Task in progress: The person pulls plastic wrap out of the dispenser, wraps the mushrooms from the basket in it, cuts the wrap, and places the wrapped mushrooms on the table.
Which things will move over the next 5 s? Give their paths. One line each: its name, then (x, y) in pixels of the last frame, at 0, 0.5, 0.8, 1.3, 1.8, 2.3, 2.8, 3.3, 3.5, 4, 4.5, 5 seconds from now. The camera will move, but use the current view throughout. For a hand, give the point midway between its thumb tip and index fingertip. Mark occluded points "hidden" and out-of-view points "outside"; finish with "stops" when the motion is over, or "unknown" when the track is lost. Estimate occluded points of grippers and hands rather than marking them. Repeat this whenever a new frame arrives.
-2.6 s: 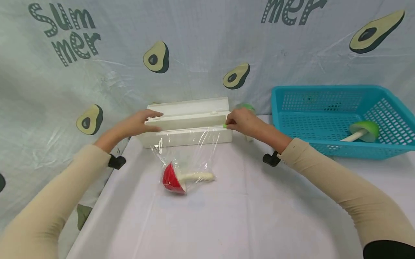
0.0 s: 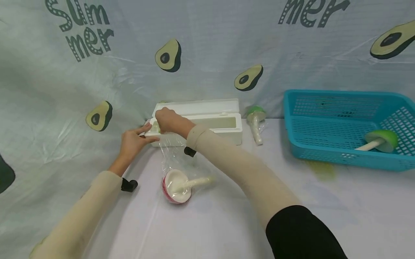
red-capped toy mushroom: (184, 186) (184, 186) (184, 186) (184, 186) (184, 186) (207, 175) (218, 167) (213, 164) (213, 164) (211, 161) (213, 161) (216, 157)
clear plastic wrap sheet: (180, 160) (180, 160) (180, 160) (189, 162) (201, 167) (221, 161) (228, 155) (217, 159) (220, 158) (211, 159) (212, 160) (214, 157)
left hand: (153, 131) (151, 132) (151, 131) (151, 130) (153, 140) (190, 155) (206, 148) (206, 144) (202, 144) (202, 145) (204, 159) (203, 148)
right hand: (158, 130) (146, 132) (146, 132) (165, 133) (209, 129) (233, 114) (231, 124) (209, 169) (211, 167) (207, 162) (209, 159) (213, 155)

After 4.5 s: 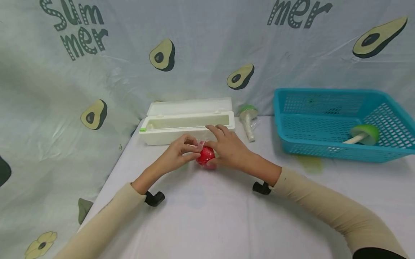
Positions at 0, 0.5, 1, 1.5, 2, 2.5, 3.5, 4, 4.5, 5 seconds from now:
red-capped toy mushroom: (206, 155) (209, 152) (209, 152) (211, 147) (210, 148) (213, 146) (213, 144) (220, 153) (227, 148) (227, 144)
clear plastic wrap sheet: (204, 150) (206, 148) (207, 149) (208, 146) (208, 145) (217, 145) (212, 143) (220, 151) (226, 148) (228, 146)
left hand: (198, 156) (197, 145) (196, 146) (200, 145) (200, 142) (208, 147) (207, 145) (214, 144) (220, 152) (222, 146)
right hand: (204, 155) (207, 152) (208, 153) (208, 147) (208, 147) (225, 139) (215, 149) (217, 144) (225, 137) (225, 132)

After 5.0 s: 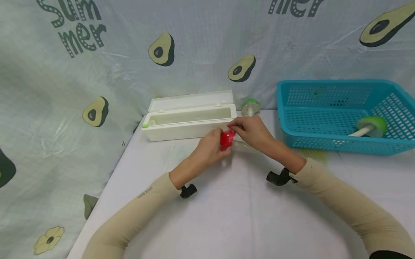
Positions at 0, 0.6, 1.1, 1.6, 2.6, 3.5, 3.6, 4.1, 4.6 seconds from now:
red-capped toy mushroom: (229, 140) (224, 146) (225, 142) (226, 144) (224, 144) (259, 129) (261, 129) (266, 127) (265, 128)
clear plastic wrap sheet: (230, 141) (226, 145) (227, 142) (228, 144) (226, 144) (260, 129) (261, 130) stops
left hand: (224, 142) (223, 149) (216, 144) (218, 143) (213, 141) (249, 122) (251, 119) (260, 112) (259, 116)
right hand: (227, 128) (221, 137) (234, 137) (226, 143) (241, 145) (270, 143) stops

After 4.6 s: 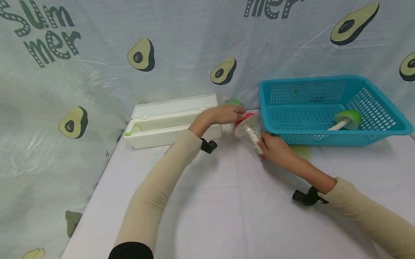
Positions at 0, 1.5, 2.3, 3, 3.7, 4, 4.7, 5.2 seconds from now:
red-capped toy mushroom: (249, 128) (247, 123) (245, 126) (248, 125) (249, 125) (250, 125) (249, 125) (251, 116)
clear plastic wrap sheet: (249, 129) (247, 124) (246, 127) (248, 126) (249, 127) (250, 126) (249, 126) (251, 116)
left hand: (243, 117) (238, 115) (238, 122) (242, 119) (243, 114) (245, 115) (242, 114) (211, 123)
right hand: (255, 143) (254, 139) (255, 144) (255, 143) (254, 140) (251, 141) (249, 142) (242, 142)

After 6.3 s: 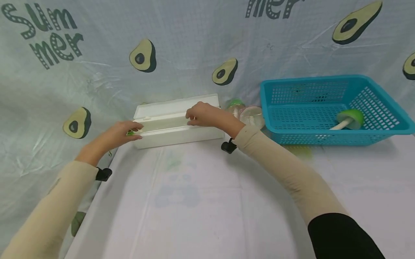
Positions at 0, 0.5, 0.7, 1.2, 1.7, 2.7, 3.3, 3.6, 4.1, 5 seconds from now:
clear plastic wrap sheet: hidden hidden hidden (170, 124) (171, 124) (168, 114) (166, 108) (164, 105) (161, 100) (153, 92)
left hand: (140, 133) (137, 134) (137, 131) (138, 128) (136, 128) (130, 117) (120, 104) (116, 99) (105, 90) (87, 80)
right hand: (186, 123) (189, 120) (192, 119) (197, 115) (200, 116) (198, 100) (196, 89) (196, 82) (191, 68) (182, 44)

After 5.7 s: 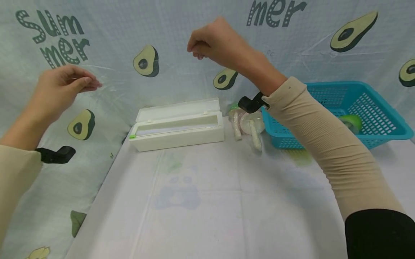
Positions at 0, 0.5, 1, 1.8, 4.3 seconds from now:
clear plastic wrap sheet: (157, 94) (158, 107) (161, 145) (178, 169) (183, 172)
left hand: (93, 80) (93, 100) (99, 152) (142, 198) (141, 191)
right hand: (189, 50) (194, 73) (202, 150) (216, 197) (346, 112)

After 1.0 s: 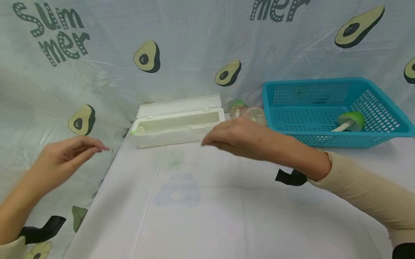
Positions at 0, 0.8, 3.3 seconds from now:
clear plastic wrap sheet: (162, 142) (180, 167) (184, 170)
left hand: (99, 149) (143, 195) (142, 189)
right hand: (205, 147) (218, 195) (350, 110)

